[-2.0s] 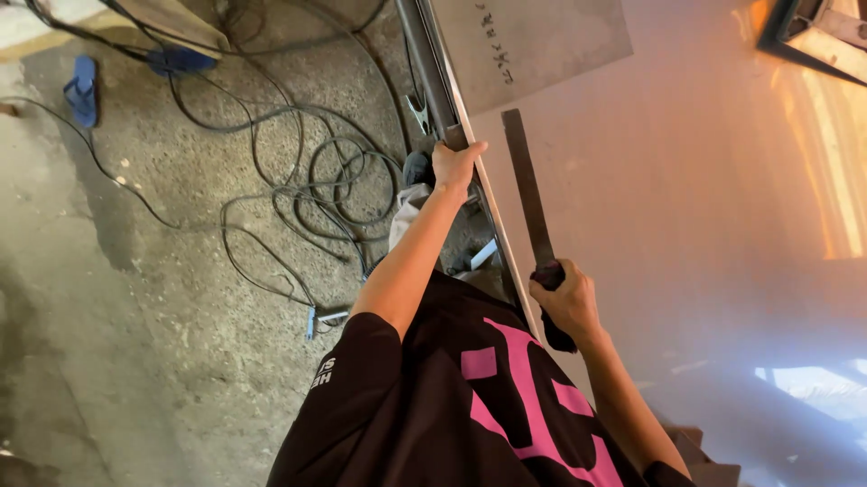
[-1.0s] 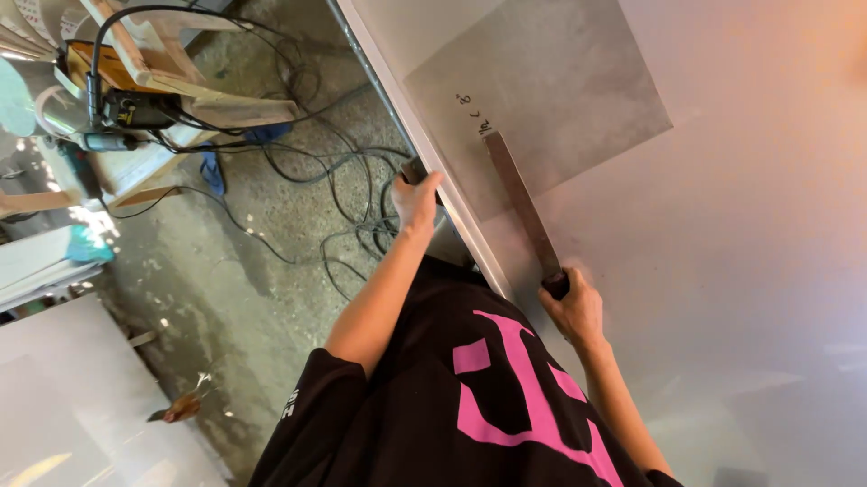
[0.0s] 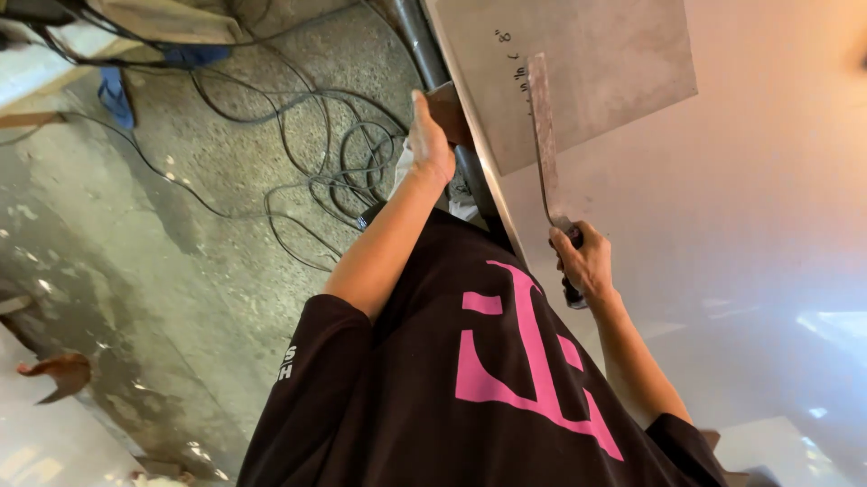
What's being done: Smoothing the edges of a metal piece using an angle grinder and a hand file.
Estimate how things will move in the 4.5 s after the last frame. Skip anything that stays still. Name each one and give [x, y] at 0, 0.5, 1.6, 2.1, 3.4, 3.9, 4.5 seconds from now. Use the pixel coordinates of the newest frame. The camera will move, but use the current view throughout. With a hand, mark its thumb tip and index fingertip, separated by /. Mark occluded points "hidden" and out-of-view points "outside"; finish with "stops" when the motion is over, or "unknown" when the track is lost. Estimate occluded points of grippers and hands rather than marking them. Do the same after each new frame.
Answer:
long flat metal file with dark handle: [549, 183] [572, 141] [567, 82] [512, 73] outside outside [545, 1]
small dark metal block: [448, 116] [456, 114] [442, 90] [437, 74] [431, 19] [426, 25] [428, 37]
left hand: [409, 90]/[424, 95] [422, 91]/[436, 95] [413, 74]/[426, 78] [401, 36]/[411, 47] outside/[407, 1] outside [365, 16]/[394, 14]
right hand: [552, 230]/[558, 242] [572, 196]/[574, 211] [567, 136]/[566, 154] [519, 124]/[530, 146] [522, 45]/[536, 69] [526, 85]/[540, 93] [519, 105]/[541, 122]

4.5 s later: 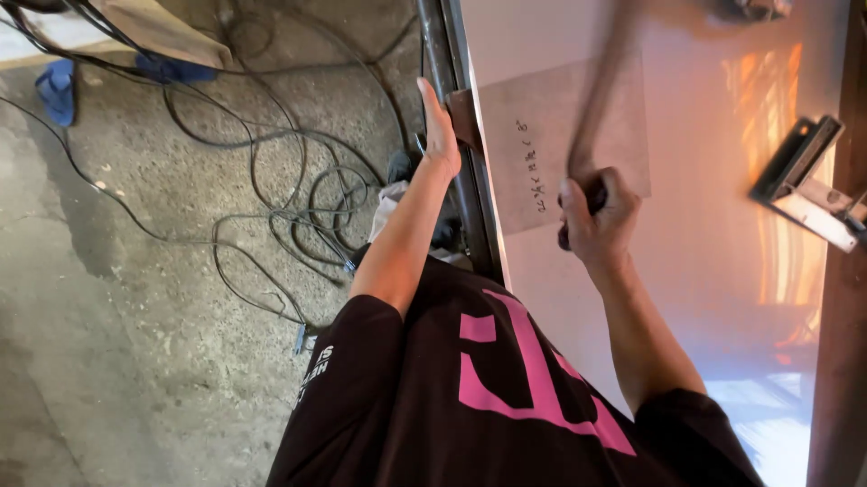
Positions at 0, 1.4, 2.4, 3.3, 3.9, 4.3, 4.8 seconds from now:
long flat metal file with dark handle: [589, 119] [566, 198] [522, 251] [523, 301] [519, 315] [547, 327] [567, 366]
small dark metal block: [462, 118] [473, 166] [479, 206] [477, 238] [484, 259] [490, 253] [502, 288]
left hand: [420, 92]/[429, 92] [457, 148]/[476, 140] [465, 206]/[481, 211] [465, 216]/[488, 216] [472, 233]/[491, 237] [478, 246]/[495, 241] [491, 274]/[509, 267]
right hand: [559, 188]/[570, 203] [556, 256]/[566, 265] [531, 315]/[551, 315] [530, 339]/[548, 347] [529, 353]/[544, 360] [540, 365]/[552, 369] [548, 406]/[559, 406]

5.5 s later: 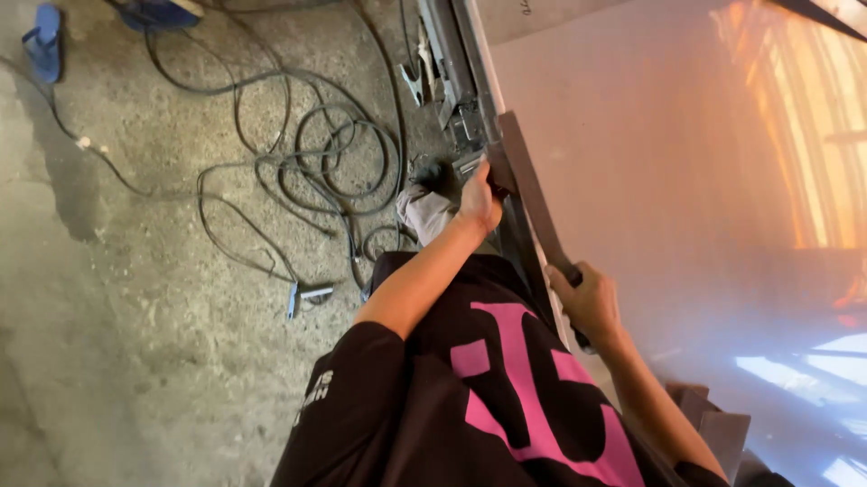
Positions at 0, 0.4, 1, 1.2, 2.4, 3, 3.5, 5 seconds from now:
long flat metal file with dark handle: [542, 223] [552, 205] [543, 176] [528, 132] outside outside outside outside
small dark metal block: [500, 166] [501, 145] [475, 78] [461, 39] outside outside outside outside
left hand: [482, 144]/[502, 136] [486, 136]/[507, 129] [458, 62]/[477, 61] [443, 19]/[464, 19] outside outside outside outside
right hand: [552, 254]/[571, 264] [566, 252]/[584, 262] [541, 222]/[556, 236] [529, 182]/[546, 192] outside outside outside outside

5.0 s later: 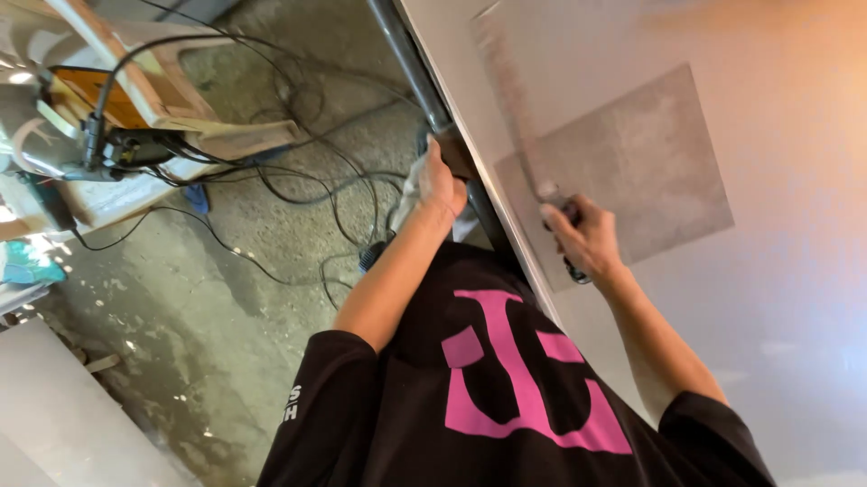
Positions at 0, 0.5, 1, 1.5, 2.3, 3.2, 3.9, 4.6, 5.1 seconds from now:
long flat metal file with dark handle: [526, 156] [516, 154] [508, 172] [508, 146] [556, 80] [533, 66] [648, 144] [503, 184] [512, 208]
small dark metal block: [454, 152] [449, 123] [425, 139] [427, 50] [417, 77] [409, 73] [431, 108] [430, 126] [450, 155]
left hand: [432, 135]/[455, 125] [422, 112]/[450, 115] [394, 114]/[427, 100] [453, 54]/[433, 64] [380, 65]/[400, 66] [370, 57]/[390, 62] [396, 94]/[410, 93] [411, 119]/[439, 106] [431, 145]/[454, 132]
right hand: [543, 206]/[557, 219] [530, 213]/[539, 223] [516, 206]/[538, 212] [509, 210]/[532, 201] [543, 170]/[558, 175] [526, 137]/[540, 152] [556, 194]/[553, 198] [530, 220]/[553, 222] [533, 247]/[562, 250]

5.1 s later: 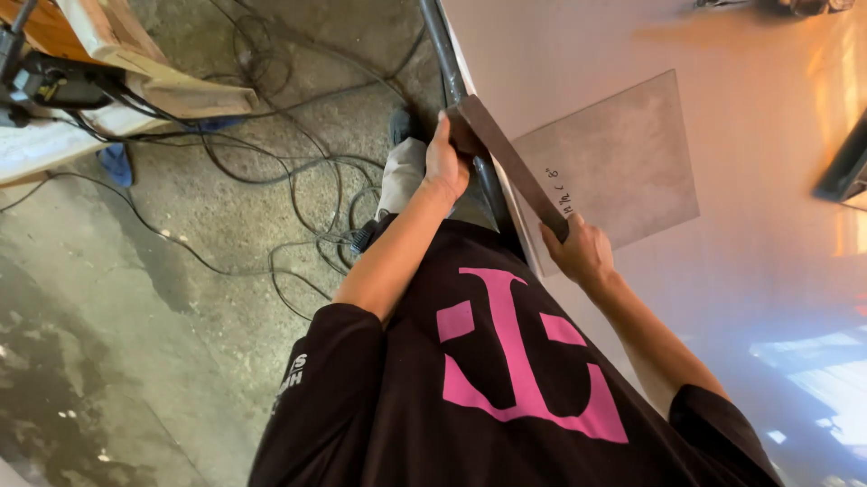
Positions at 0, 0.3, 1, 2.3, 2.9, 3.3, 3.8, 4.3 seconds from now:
long flat metal file with dark handle: [527, 185] [600, 172] [549, 211] [571, 242] [581, 283] [575, 284] [561, 249] [527, 206]
small dark metal block: [463, 130] [473, 139] [479, 152] [504, 186] [515, 224] [514, 223] [506, 187] [478, 126]
left hand: [446, 117]/[470, 108] [456, 129]/[477, 120] [459, 144]/[482, 137] [491, 192]/[511, 182] [498, 212]/[519, 201] [503, 229]/[526, 221] [490, 181]/[511, 172] [460, 116]/[482, 106]
right hand: [546, 224]/[573, 228] [564, 236]/[580, 242] [552, 257]/[568, 259] [569, 294]/[574, 306] [570, 353]/[582, 350] [575, 342]/[583, 352] [555, 310]/[566, 316] [537, 254]/[553, 251]

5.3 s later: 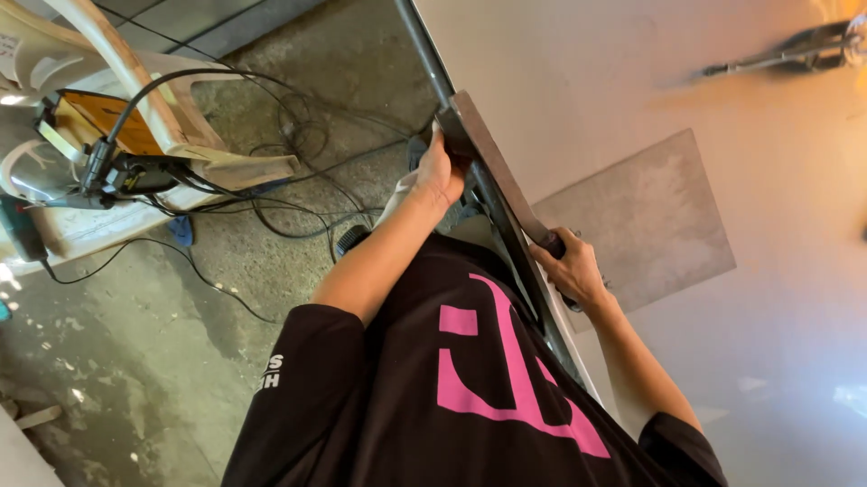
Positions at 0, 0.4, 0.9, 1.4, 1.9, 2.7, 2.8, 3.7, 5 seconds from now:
long flat metal file with dark handle: [513, 199] [542, 196] [519, 324] [579, 302] [571, 171] [663, 100] [571, 151] [531, 105] [532, 56]
small dark metal block: [455, 133] [450, 141] [445, 139] [440, 140] [445, 135] [449, 127] [451, 125] [450, 111] [429, 73]
left hand: [439, 126]/[463, 121] [435, 133]/[456, 128] [434, 127]/[456, 125] [428, 132]/[447, 131] [428, 125]/[451, 119] [429, 117]/[453, 108] [428, 119]/[454, 112] [427, 92]/[449, 81] [405, 63]/[430, 55]
right hand: [533, 247]/[545, 243] [553, 252]/[566, 249] [514, 383]/[522, 354] [560, 355]/[571, 361] [581, 230]/[596, 228] [588, 182]/[597, 183] [554, 197]/[559, 193] [539, 165]/[547, 171] [541, 122]/[549, 127]

